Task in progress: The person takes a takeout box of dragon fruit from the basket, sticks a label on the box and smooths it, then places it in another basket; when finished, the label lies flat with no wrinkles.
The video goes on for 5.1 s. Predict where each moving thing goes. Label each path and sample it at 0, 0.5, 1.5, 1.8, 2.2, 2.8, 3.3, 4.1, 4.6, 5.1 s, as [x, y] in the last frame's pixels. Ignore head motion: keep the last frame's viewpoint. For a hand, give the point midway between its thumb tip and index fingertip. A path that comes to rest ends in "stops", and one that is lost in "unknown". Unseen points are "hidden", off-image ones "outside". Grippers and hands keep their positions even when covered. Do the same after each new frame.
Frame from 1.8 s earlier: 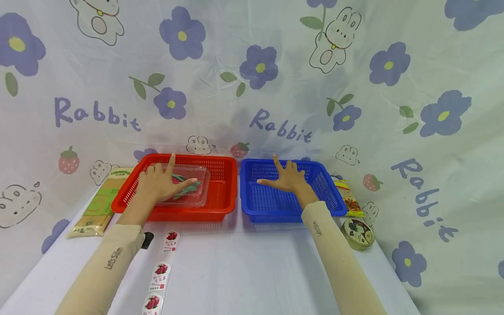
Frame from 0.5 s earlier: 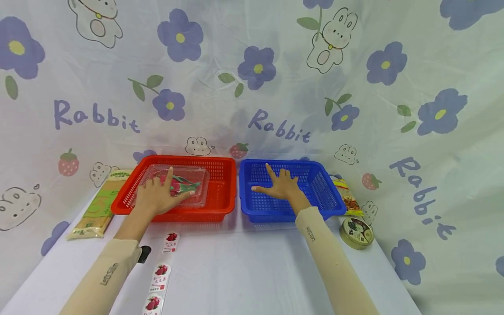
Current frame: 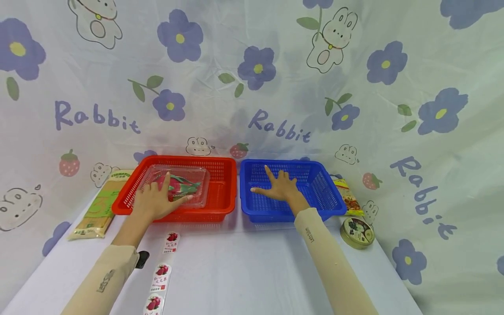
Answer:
left hand: [171, 187] [169, 192] [163, 196] [162, 198] [160, 199] [157, 205] stops

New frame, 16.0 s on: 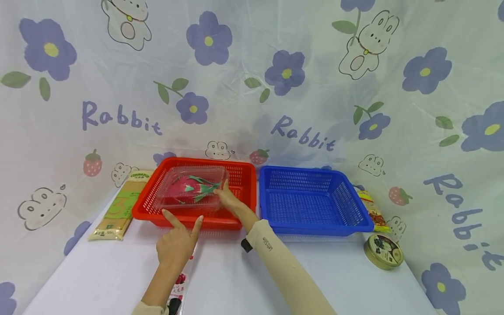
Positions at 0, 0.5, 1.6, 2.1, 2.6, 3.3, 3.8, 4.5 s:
clear plastic takeout box with dragon fruit: [191, 187] [192, 187] [197, 182] [199, 181] stops
left hand: [176, 217] [176, 217] [177, 218] [177, 217] [177, 215] [155, 194] [164, 189] [175, 189]
right hand: [215, 185] [217, 185] [222, 183] [226, 182] stops

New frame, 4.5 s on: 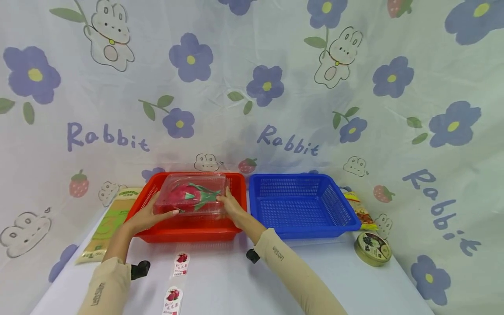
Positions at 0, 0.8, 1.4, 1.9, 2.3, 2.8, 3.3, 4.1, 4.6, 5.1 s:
clear plastic takeout box with dragon fruit: [191, 194] [194, 193] [193, 192] [195, 193] [198, 195] [201, 199] [204, 201] [207, 207] [208, 209] [210, 213]
left hand: [164, 202] [165, 199] [164, 197] [164, 198] [167, 200] [168, 205] [169, 207] [171, 214] [173, 217] [176, 220]
right hand: [217, 193] [220, 192] [221, 190] [223, 190] [227, 192] [229, 195] [232, 197] [237, 202] [240, 204] [243, 207]

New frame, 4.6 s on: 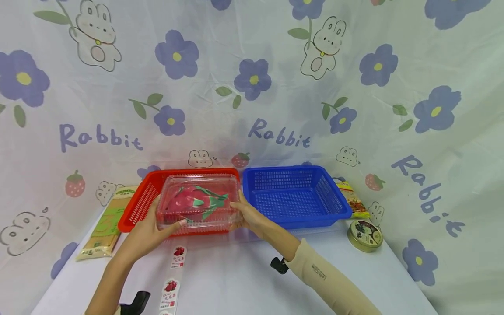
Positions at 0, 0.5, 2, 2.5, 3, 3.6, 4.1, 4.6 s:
clear plastic takeout box with dragon fruit: [199, 203] [201, 207] [210, 219] [213, 223] [218, 228] [221, 237] [223, 245] [225, 251]
left hand: [164, 211] [168, 214] [175, 231] [177, 236] [181, 242] [183, 254] [186, 261] [188, 268]
right hand: [230, 197] [234, 200] [246, 214] [249, 217] [255, 221] [260, 232] [262, 240] [262, 246]

